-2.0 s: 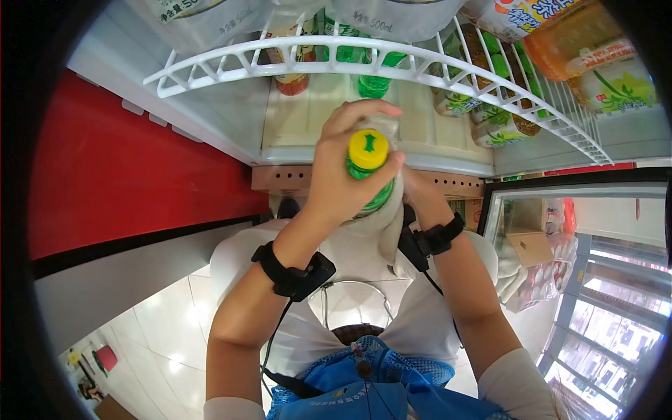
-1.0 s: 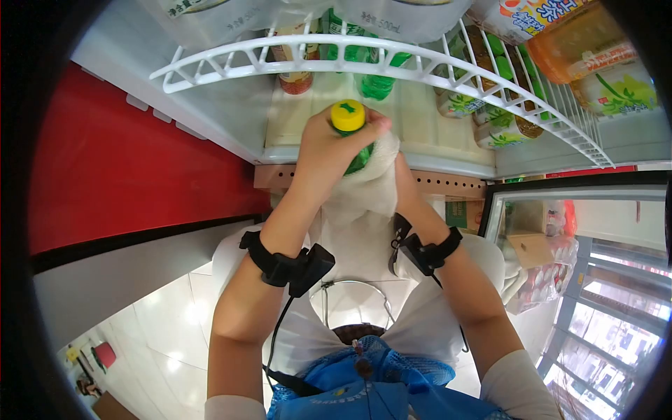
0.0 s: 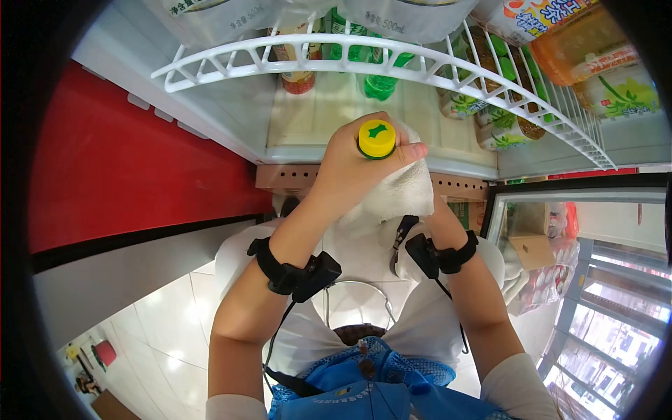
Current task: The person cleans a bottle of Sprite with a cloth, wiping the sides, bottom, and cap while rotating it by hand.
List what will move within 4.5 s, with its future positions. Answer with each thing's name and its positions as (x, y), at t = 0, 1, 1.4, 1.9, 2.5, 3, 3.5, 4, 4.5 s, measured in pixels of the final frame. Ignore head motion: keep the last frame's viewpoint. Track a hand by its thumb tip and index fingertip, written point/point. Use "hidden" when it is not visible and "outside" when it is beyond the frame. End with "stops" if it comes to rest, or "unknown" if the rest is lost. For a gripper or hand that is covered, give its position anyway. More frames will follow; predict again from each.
green Sprite bottle with yellow cap: (376, 152) (358, 167) (334, 146) (349, 129) (345, 130) (341, 129) (350, 133) (370, 127) (382, 117)
off-white cleaning cloth: (399, 191) (372, 211) (362, 206) (362, 206) (377, 173) (368, 185) (385, 202) (385, 176) (388, 171)
left hand: (423, 153)/(396, 152) (395, 129)/(375, 131) (326, 88)/(317, 93) (366, 103)/(339, 71) (361, 99)/(342, 93) (342, 87)/(327, 82) (348, 98)/(347, 96) (373, 104)/(363, 101) (365, 106)/(372, 117)
right hand: (360, 170)/(354, 130) (363, 150)/(345, 152) (375, 146)/(351, 149) (371, 143)/(347, 153) (358, 172)/(368, 153) (354, 175)/(356, 139) (363, 179)/(365, 152) (365, 158)/(371, 135) (369, 147)/(374, 133)

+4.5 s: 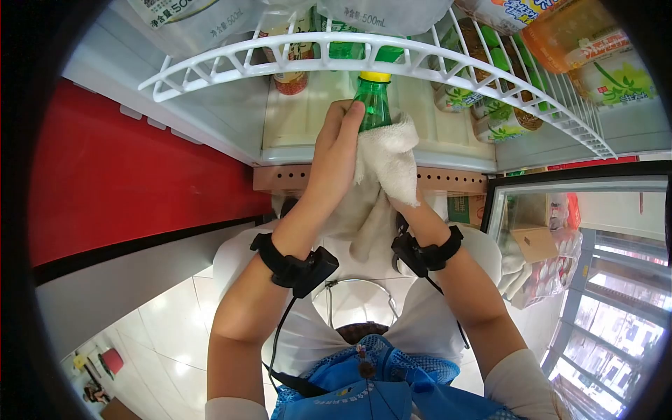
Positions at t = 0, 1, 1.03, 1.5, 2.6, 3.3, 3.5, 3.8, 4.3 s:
green Sprite bottle with yellow cap: (373, 113) (347, 132) (344, 125) (342, 118) (330, 142) (351, 119) (361, 112) (362, 117) (368, 116)
off-white cleaning cloth: (382, 168) (370, 179) (367, 179) (368, 168) (368, 192) (373, 205) (365, 202) (381, 204) (368, 200)
left hand: (354, 103)/(364, 113) (365, 106)/(363, 106) (365, 107)/(362, 106) (366, 111)/(362, 111) (307, 93)/(309, 86) (379, 114)/(345, 93) (392, 120)/(351, 93) (392, 117)/(356, 95) (400, 127)/(367, 96)
right hand: (362, 145)/(367, 129) (376, 138)/(351, 139) (375, 138)/(352, 137) (367, 138)/(361, 129) (369, 155)/(352, 160) (383, 154)/(350, 159) (386, 158)/(354, 157) (385, 149)/(356, 154) (367, 156)/(348, 154)

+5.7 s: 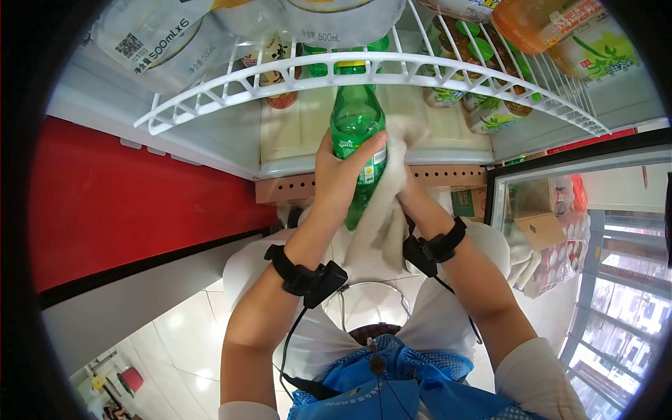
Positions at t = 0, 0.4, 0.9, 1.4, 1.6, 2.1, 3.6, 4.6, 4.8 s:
green Sprite bottle with yellow cap: (358, 142) (344, 144) (330, 132) (331, 132) (341, 129) (324, 133) (388, 146) (363, 173) (355, 162)
off-white cleaning cloth: (383, 199) (401, 200) (378, 191) (380, 183) (383, 183) (377, 189) (365, 222) (387, 172) (380, 163)
left hand: (383, 137)/(364, 124) (336, 114)/(336, 112) (347, 118)/(325, 109) (347, 115)/(322, 108) (364, 124)/(338, 108) (336, 116)/(320, 101) (412, 164)/(383, 112) (393, 156)/(382, 164) (386, 149)/(371, 154)
right hand: (373, 152)/(355, 146) (367, 173)/(361, 166) (361, 189)/(350, 170) (345, 180)/(354, 145) (348, 173)/(361, 141) (390, 168)/(377, 163) (371, 162)/(351, 157) (384, 156)/(371, 151) (358, 166)/(351, 157)

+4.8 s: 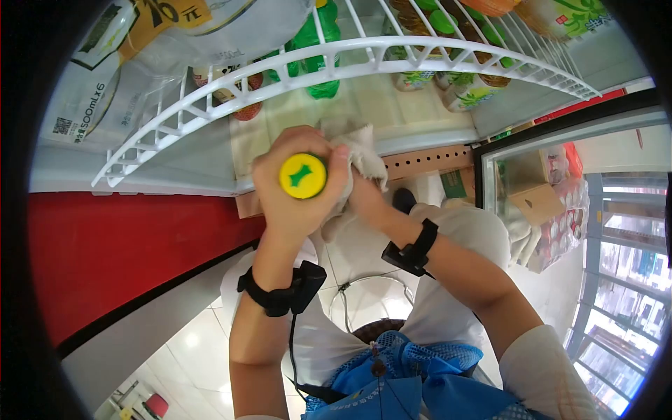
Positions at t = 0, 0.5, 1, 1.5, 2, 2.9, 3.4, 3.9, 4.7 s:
green Sprite bottle with yellow cap: (310, 173) (319, 184) (315, 188) (314, 188) (314, 195) (309, 171) (284, 171) (281, 147) (318, 164)
off-white cleaning cloth: (355, 160) (361, 203) (361, 190) (354, 186) (374, 194) (362, 169) (356, 199) (350, 179) (360, 177)
left hand: (341, 153)/(326, 161) (347, 171)/(341, 178) (332, 172)/(328, 185) (339, 168)/(332, 183) (341, 181)/(337, 196) (340, 149)/(337, 159) (248, 132)/(250, 136) (254, 117)/(246, 115) (355, 152)/(337, 139)
right hand: (332, 167)/(324, 158) (340, 138)/(329, 141) (344, 139)/(318, 147) (349, 145)/(331, 145) (353, 135)/(333, 137) (362, 154)/(348, 154) (351, 145)/(330, 156) (374, 134)/(350, 132) (349, 148)/(326, 142)

